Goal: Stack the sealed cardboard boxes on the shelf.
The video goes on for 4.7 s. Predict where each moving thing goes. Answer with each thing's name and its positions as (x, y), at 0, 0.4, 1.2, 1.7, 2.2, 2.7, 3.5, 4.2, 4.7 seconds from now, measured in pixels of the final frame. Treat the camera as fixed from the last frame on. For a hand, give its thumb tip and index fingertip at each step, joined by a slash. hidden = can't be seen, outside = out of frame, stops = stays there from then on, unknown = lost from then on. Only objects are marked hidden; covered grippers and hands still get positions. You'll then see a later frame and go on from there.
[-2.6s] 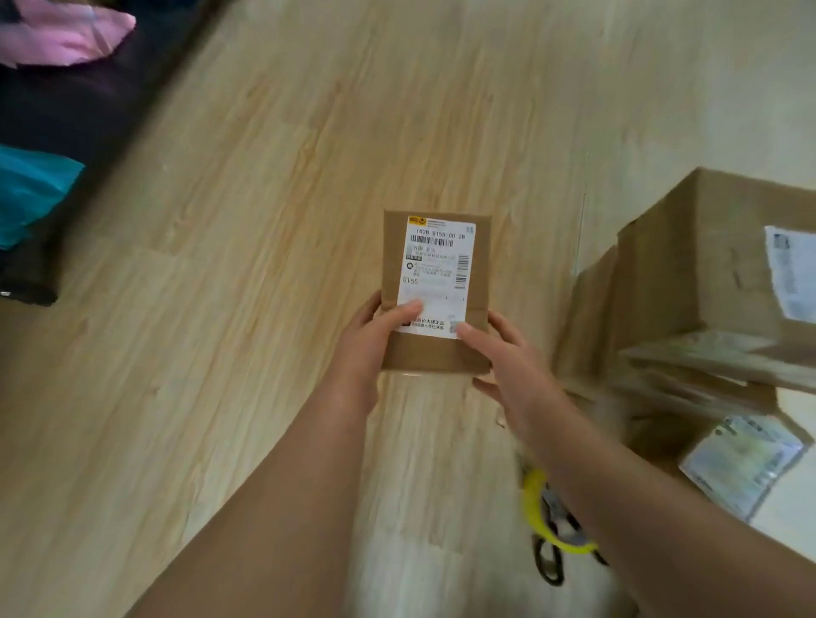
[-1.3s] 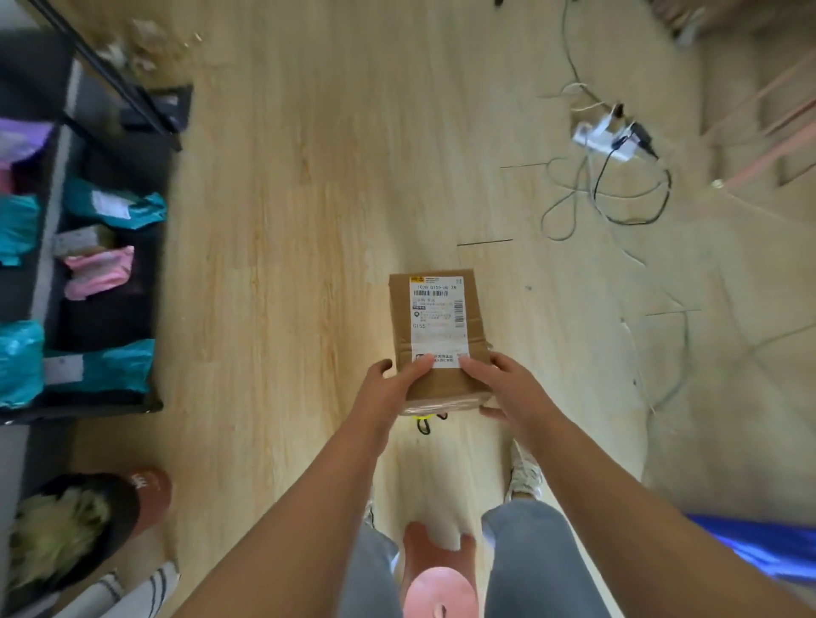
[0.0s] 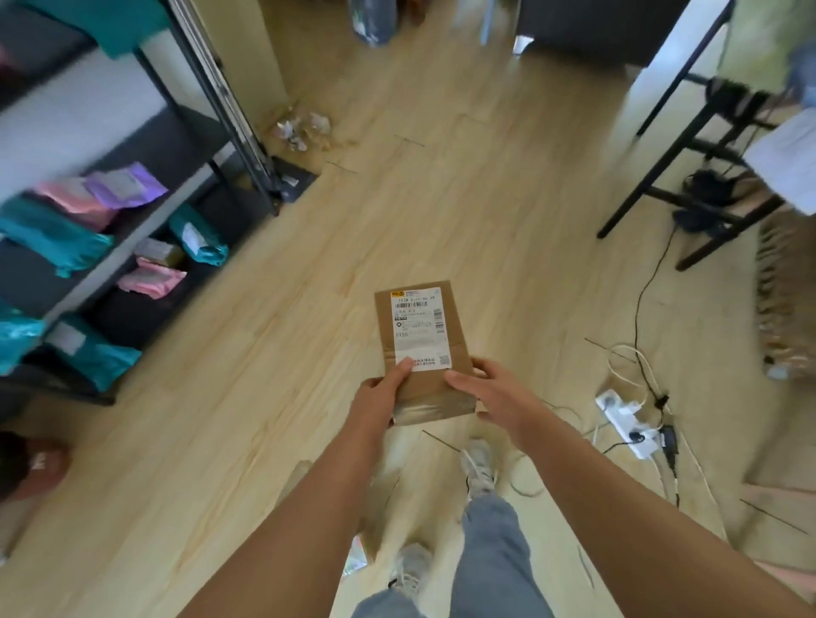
small flat cardboard box with yellow-cornered label: (425, 350) (334, 209) outside outside outside outside stops
left hand: (415, 356)/(405, 377) (320, 206)/(328, 232) outside outside outside (27, 79)/outside (305, 392)/(296, 420) (353, 507)/(370, 526) (315, 506)/(327, 515)
right hand: (445, 370)/(455, 356) (354, 203)/(360, 205) outside outside outside (19, 31)/(16, 41) (243, 350)/(244, 351) (300, 480)/(285, 469) (291, 472)/(286, 453)

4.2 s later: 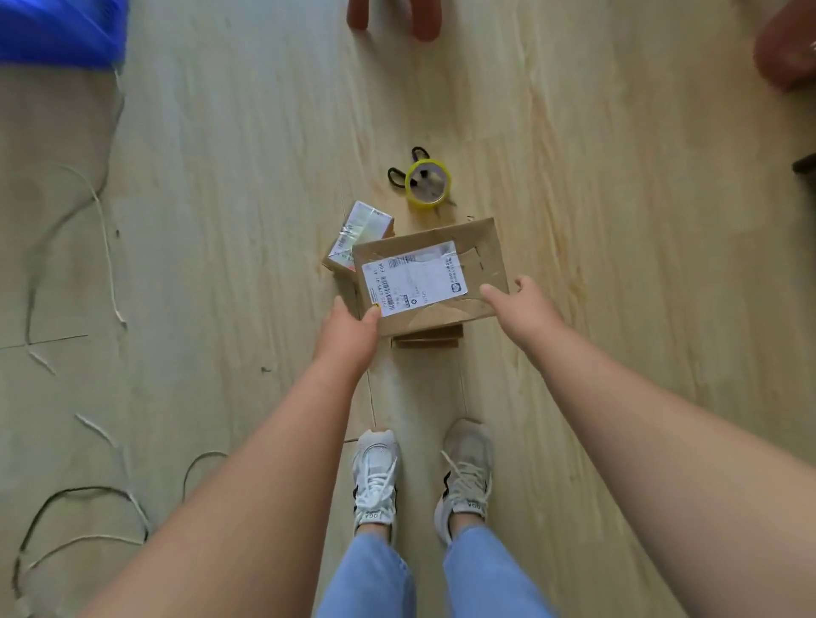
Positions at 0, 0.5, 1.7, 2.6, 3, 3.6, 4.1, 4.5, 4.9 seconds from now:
large cardboard box with yellow-cornered label: (431, 276) (475, 278) hidden hidden hidden hidden hidden hidden hidden
left hand: (373, 306)/(334, 296) (428, 273)/(401, 271) unknown
right hand: (483, 283)/(516, 276) (510, 288)/(538, 302) unknown

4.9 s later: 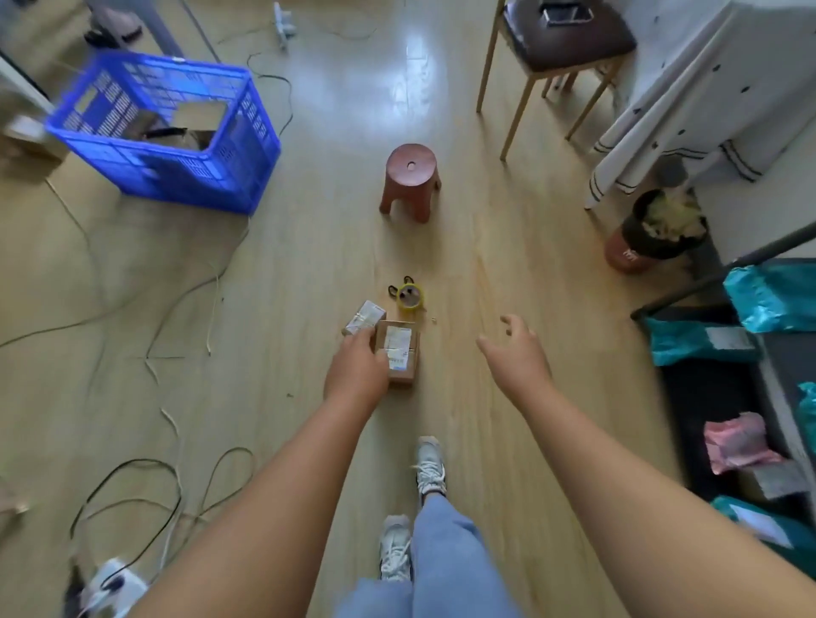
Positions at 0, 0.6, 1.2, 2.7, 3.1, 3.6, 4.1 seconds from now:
taped cardboard box with blue-cornered label: (398, 350) (398, 350) (404, 340) outside hidden hidden hidden
left hand: (376, 348)/(373, 328) (373, 362)/(364, 355) (396, 355)/(394, 366) unknown
right hand: (482, 337)/(502, 317) (406, 364)/(422, 359) (411, 353)/(429, 354) unknown

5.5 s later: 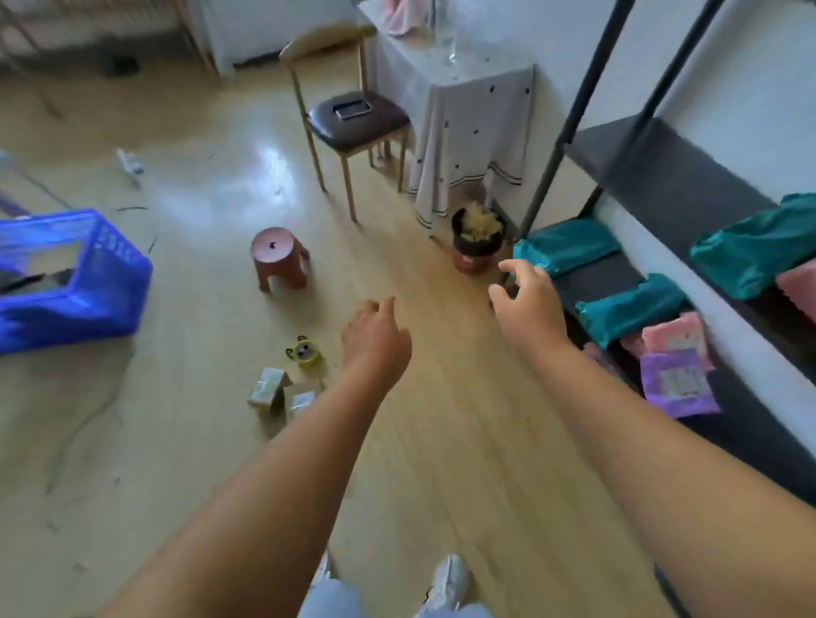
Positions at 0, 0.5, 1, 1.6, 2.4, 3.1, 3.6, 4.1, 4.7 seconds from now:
medium cardboard box with white label: (302, 400) (302, 400) (302, 400) (301, 414) (322, 349) (376, 261) (733, 212) outside (749, 164)
left hand: (402, 327)/(388, 294) (190, 428)/(186, 410) (230, 407)/(226, 400) (282, 437)/(284, 438) (290, 357)/(293, 356) (327, 266)/(336, 270) (646, 220)/(646, 197) outside (708, 162)/(698, 160)
right hand: (496, 286)/(499, 265) (275, 390)/(294, 374) (286, 390)/(305, 383) (312, 420)/(332, 413) (307, 374)/(324, 374) (344, 288)/(396, 296) (734, 263)/(773, 273) outside (779, 167)/(772, 183)

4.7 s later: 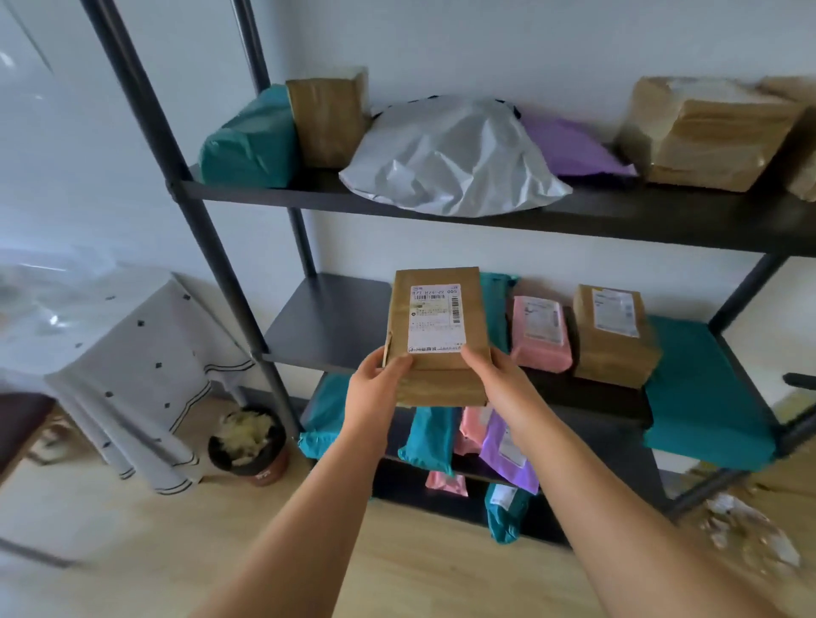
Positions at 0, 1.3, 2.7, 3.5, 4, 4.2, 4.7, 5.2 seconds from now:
medium cardboard box with white label: (437, 334) (416, 299) stops
smallest cardboard box with red-cornered label: outside outside outside outside outside outside (209, 550) (315, 324)
left hand: (410, 356)/(398, 347) (341, 399)/(333, 388) outside outside outside outside (177, 548)/(180, 555) (294, 346)/(294, 344)
right hand: (464, 339)/(464, 339) (399, 335)/(400, 332) outside outside outside outside (204, 588)/(235, 558) (316, 338)/(325, 344)

